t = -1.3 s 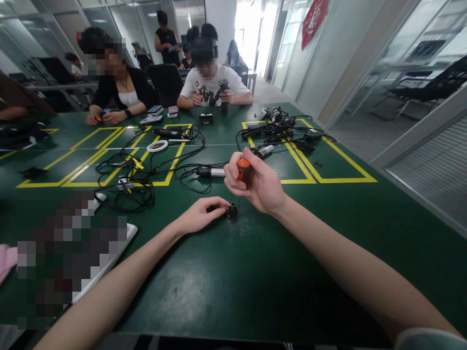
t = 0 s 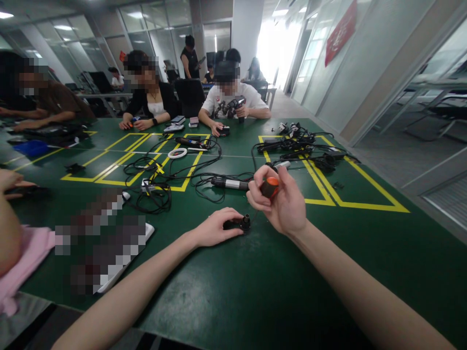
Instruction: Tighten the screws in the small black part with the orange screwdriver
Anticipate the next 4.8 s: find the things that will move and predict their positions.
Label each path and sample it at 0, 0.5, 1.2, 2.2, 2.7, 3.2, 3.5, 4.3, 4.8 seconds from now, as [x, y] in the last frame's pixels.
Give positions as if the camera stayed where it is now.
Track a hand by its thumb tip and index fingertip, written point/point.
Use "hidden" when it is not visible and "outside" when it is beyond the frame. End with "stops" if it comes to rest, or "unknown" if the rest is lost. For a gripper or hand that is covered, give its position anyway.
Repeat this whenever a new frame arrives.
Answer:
right hand: [274, 162]/[263, 189] [273, 164]/[263, 189] [264, 171]/[263, 185] [271, 164]/[262, 184] [272, 166]/[264, 190] [271, 167]/[266, 197] [268, 170]/[261, 191] [266, 167]/[262, 199] [265, 168]/[259, 192]

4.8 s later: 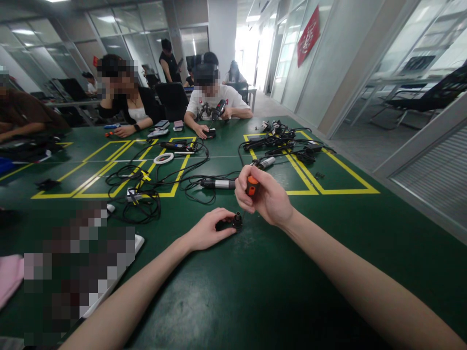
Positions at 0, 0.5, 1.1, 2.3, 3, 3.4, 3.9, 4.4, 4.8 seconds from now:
right hand: [249, 165]/[246, 190] [249, 169]/[251, 185] [249, 171]/[252, 187] [251, 164]/[250, 193] [250, 169]/[248, 187] [251, 160]/[248, 194] [248, 170]/[248, 186] [260, 161]/[247, 193] [255, 159]/[250, 194]

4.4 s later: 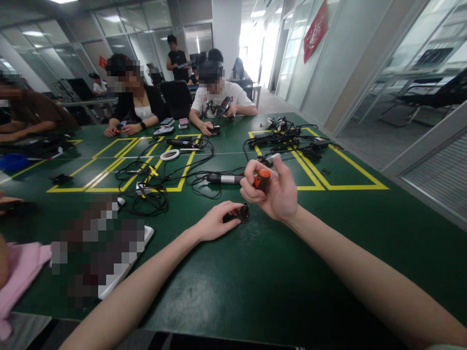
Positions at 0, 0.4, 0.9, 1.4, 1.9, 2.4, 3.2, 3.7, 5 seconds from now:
right hand: [269, 151]/[255, 184] [264, 150]/[258, 185] [261, 157]/[254, 185] [263, 159]/[256, 182] [266, 158]/[253, 184] [268, 153]/[260, 188] [267, 153]/[254, 179] [267, 155]/[254, 182] [263, 158]/[252, 176]

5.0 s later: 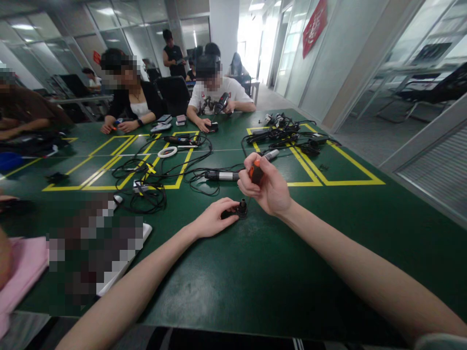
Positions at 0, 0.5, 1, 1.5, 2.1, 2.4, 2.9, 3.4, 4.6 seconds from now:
right hand: [260, 154]/[249, 173] [262, 154]/[251, 174] [256, 153]/[252, 185] [257, 153]/[249, 177] [252, 160]/[251, 178] [255, 154]/[250, 180] [239, 165]/[242, 176] [246, 180]/[250, 179] [245, 182]/[241, 174]

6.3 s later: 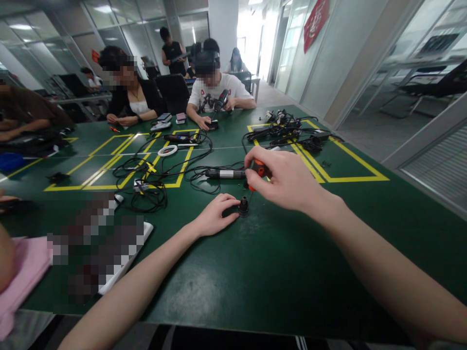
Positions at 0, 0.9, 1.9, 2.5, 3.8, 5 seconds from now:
right hand: [246, 170]/[247, 170] [245, 168]/[247, 172] [238, 171]/[248, 174] [239, 168]/[245, 176] [247, 151]/[245, 162] [252, 151]/[253, 164]

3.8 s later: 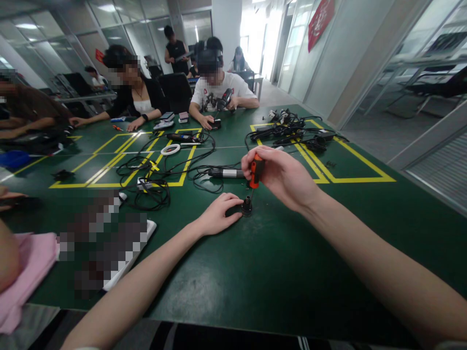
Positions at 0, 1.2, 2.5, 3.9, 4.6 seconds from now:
orange and black screwdriver: [256, 171] [261, 168] [261, 171] [264, 167] [265, 167]
right hand: [252, 150]/[250, 161] [258, 150]/[258, 164] [262, 148]/[257, 167] [262, 142]/[260, 174] [266, 137]/[259, 174]

